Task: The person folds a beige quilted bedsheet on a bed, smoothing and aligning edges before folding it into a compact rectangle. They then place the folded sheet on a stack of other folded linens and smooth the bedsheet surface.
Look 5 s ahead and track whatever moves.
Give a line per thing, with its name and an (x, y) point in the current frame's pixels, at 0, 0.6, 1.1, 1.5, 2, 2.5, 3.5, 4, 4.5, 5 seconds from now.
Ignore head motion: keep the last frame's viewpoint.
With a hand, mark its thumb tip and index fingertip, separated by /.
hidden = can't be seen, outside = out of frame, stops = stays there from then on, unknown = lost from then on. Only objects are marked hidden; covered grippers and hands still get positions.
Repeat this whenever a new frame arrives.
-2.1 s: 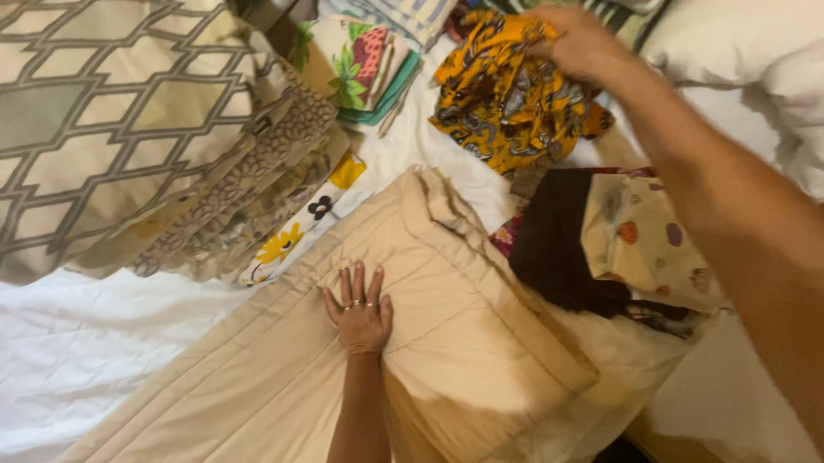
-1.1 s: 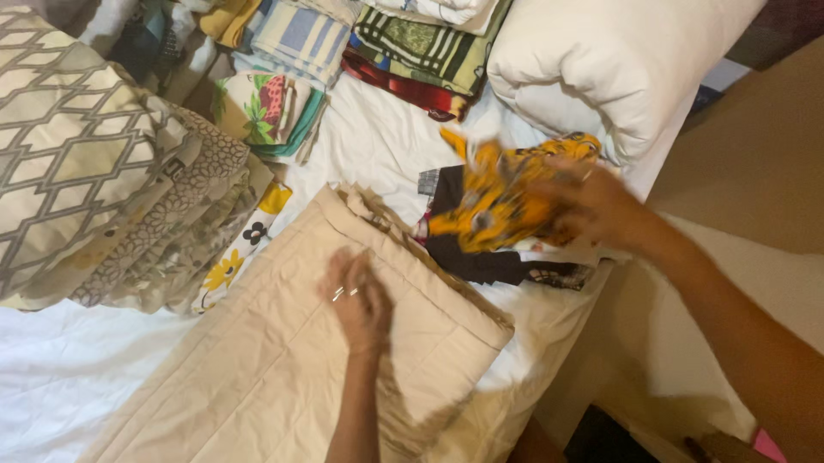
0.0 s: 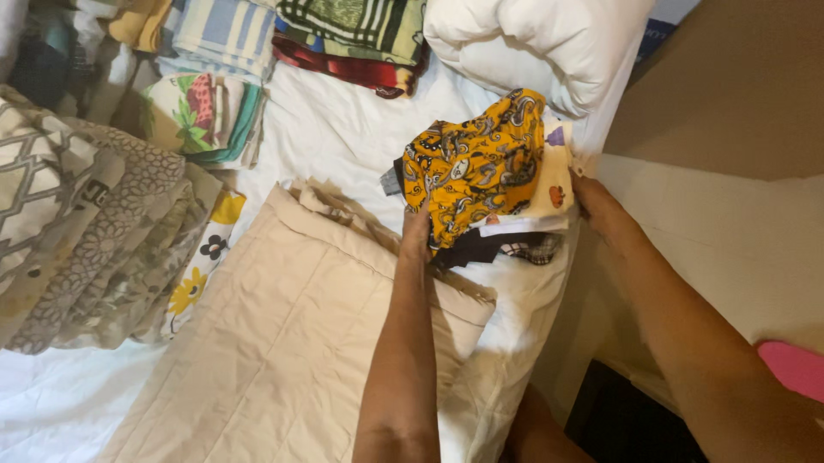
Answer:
orange paisley cloth: (474, 167) (507, 206) (533, 205) (636, 167) (819, 73) (794, 68) outside outside hidden hidden
stack of folded clothes with pumpkin-print piece: (515, 216) (545, 248) (578, 255) (695, 220) outside outside outside outside hidden hidden
left hand: (433, 192)/(439, 190) (467, 227)/(460, 212) (490, 226)/(483, 203) (591, 177)/(586, 153) (767, 63)/(760, 43) (735, 66)/(735, 57) outside (742, 57)/(748, 40) (654, 77)/(654, 62) (465, 219)/(435, 214)
right hand: (567, 168)/(556, 180) (589, 212)/(569, 214) (611, 228)/(587, 224) (706, 211)/(676, 206) outside outside outside (701, 115)/(699, 105) (621, 125)/(613, 117) (552, 194)/(536, 188)

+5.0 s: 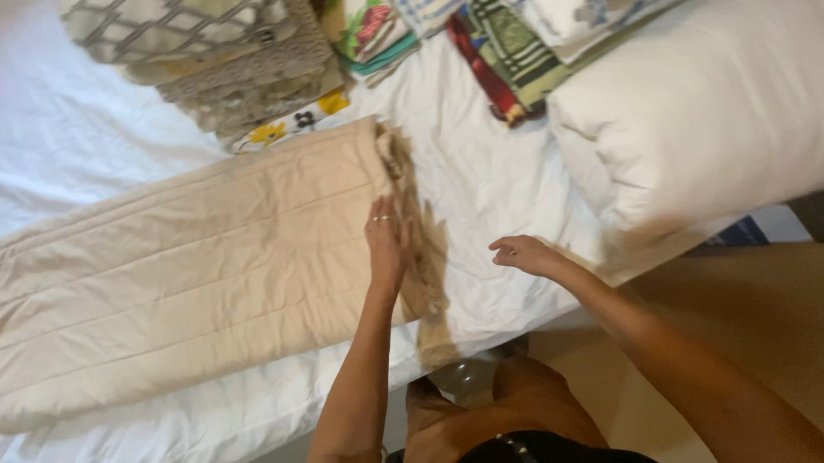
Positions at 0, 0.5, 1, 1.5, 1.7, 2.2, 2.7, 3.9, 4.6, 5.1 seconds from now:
beige quilted bedsheet: (193, 277) (193, 277) (194, 282) (227, 273) (236, 276) (241, 278) (232, 271) (298, 266) (298, 266) (326, 252)
left hand: (408, 221)/(390, 199) (417, 323)/(402, 276) (418, 308)/(416, 273) (404, 298)/(410, 267) (404, 298)/(407, 266) (390, 297)/(386, 262) (364, 290)/(360, 254) (288, 292)/(268, 276) (141, 355)/(115, 357) (128, 380)/(150, 391)
right hand: (497, 261)/(493, 248) (386, 215)/(390, 178) (383, 131)/(405, 132) (398, 122)/(407, 108) (415, 144)/(424, 143) (440, 193)/(438, 211) (422, 168)/(409, 192) (296, 263)/(282, 241) (271, 232)/(280, 206) (255, 308)/(245, 284)

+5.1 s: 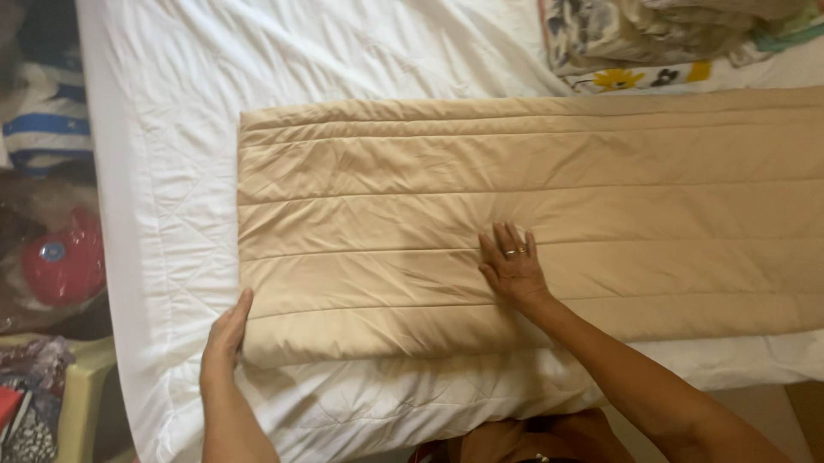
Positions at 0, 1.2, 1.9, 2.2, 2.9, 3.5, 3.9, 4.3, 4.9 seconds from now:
beige quilted bedsheet: (554, 225) (570, 230) (604, 208) (600, 208) (601, 209) (610, 215) (594, 218) (590, 214) (575, 230)
left hand: (248, 289)/(250, 306) (379, 320)/(346, 297) (626, 338)/(623, 310) (635, 327)/(637, 310) (627, 160)/(634, 129) (521, 233)/(481, 206) (443, 233)/(424, 223) (429, 241)/(443, 246) (449, 264)/(441, 254)
right hand: (483, 266)/(484, 232) (499, 302)/(486, 276) (601, 254)/(606, 230) (605, 244)/(603, 226) (613, 238)/(605, 225) (607, 247)/(649, 208) (538, 257)/(562, 223) (535, 256)/(558, 223) (523, 259)/(544, 229)

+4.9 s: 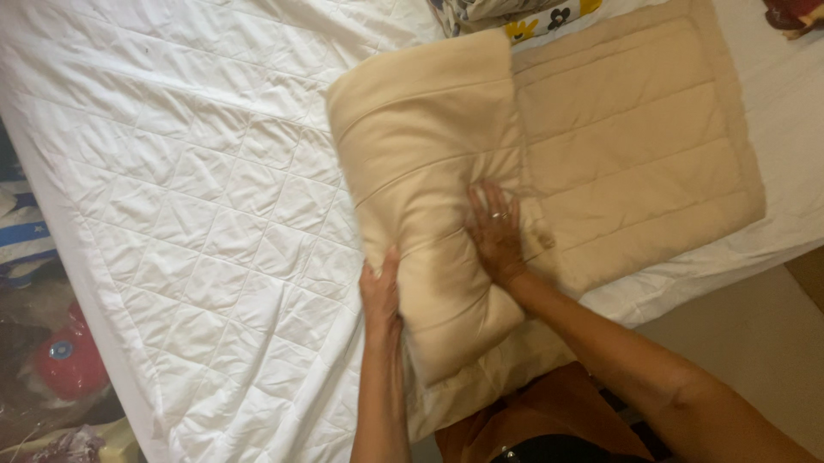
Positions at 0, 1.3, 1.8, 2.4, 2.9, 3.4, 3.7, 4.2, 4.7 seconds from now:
beige quilted bedsheet: (509, 180) (577, 169) (578, 142) (586, 145) (576, 159) (578, 149) (584, 136) stops
left hand: (393, 248)/(390, 243) (670, 191)/(688, 154) (675, 152)/(691, 128) (670, 63)/outside (688, 45)/outside (640, 46)/(657, 0) (559, 118)/(530, 82) (550, 128)/(526, 96) (536, 92)/(510, 60)
right hand: (465, 222)/(474, 189) (653, 154)/(615, 157) (700, 174)/(686, 167) (678, 233)/(727, 204) (683, 227)/(715, 208) (677, 228)/(722, 202) (641, 163)/(697, 110) (586, 104)/(621, 62) (594, 85)/(631, 38)

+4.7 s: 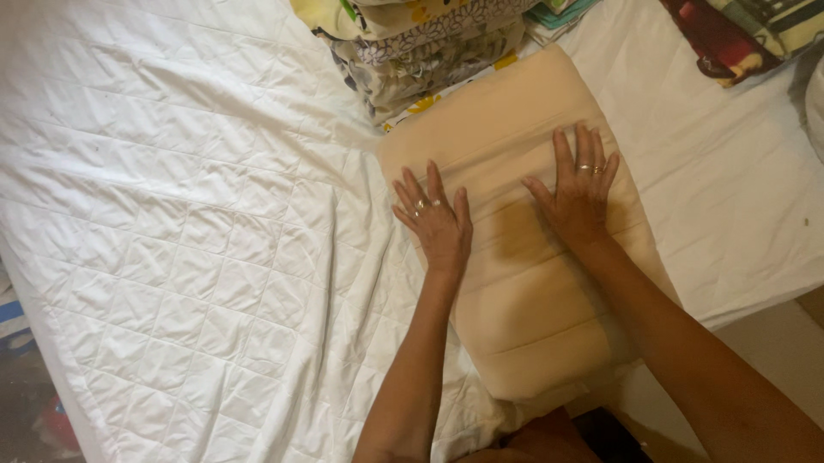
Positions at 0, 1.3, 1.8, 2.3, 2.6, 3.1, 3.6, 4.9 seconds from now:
beige quilted bedsheet: (521, 225) (521, 225) (521, 225) (519, 196) (514, 197) (445, 236) stops
left hand: (464, 191)/(432, 163) (477, 117)/(464, 91) (484, 220)/(451, 191) (485, 296)/(467, 278) (463, 283)/(461, 267) (337, 265)/(319, 253) (430, 319)/(395, 302) (403, 267)/(376, 245)
right hand: (525, 179)/(557, 132) (534, 188)/(560, 146) (579, 226)/(614, 192) (617, 232)/(634, 213) (617, 247)/(614, 234) (459, 344)/(465, 333) (466, 225)/(479, 173) (389, 243)/(373, 211)

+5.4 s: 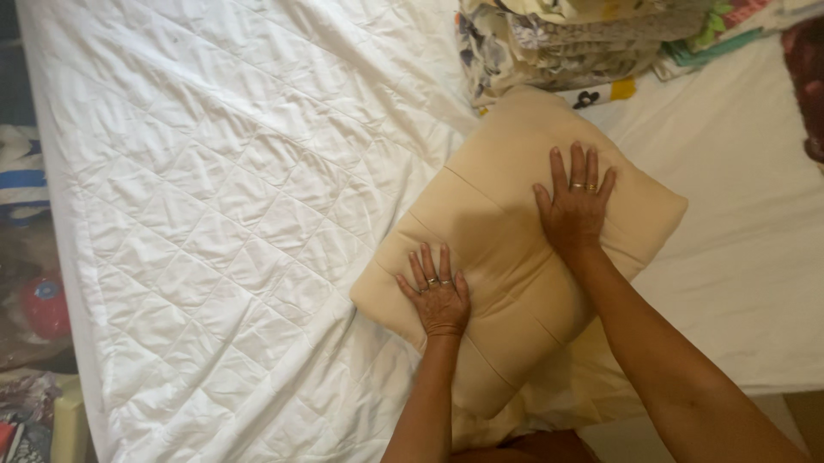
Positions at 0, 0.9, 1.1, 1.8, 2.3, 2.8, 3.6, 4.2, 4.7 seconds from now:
beige quilted bedsheet: (515, 244) (515, 244) (515, 244) (515, 244) (511, 242) (509, 248) (612, 208) (554, 314) (553, 327)
left hand: (459, 273)/(443, 245) (508, 301)/(486, 271) (506, 318)/(489, 284) (457, 309)/(421, 286) (387, 296)/(388, 296) (381, 302)/(389, 297) (411, 365)/(395, 317) (379, 415)/(399, 392) (434, 319)/(414, 274)
right hand: (536, 187)/(555, 150) (509, 281)/(511, 246) (560, 267)/(571, 229) (581, 208)/(604, 171) (557, 118)/(566, 139) (593, 97)/(574, 126) (724, 169)/(668, 175) (705, 299)/(667, 293) (724, 296)/(688, 272)

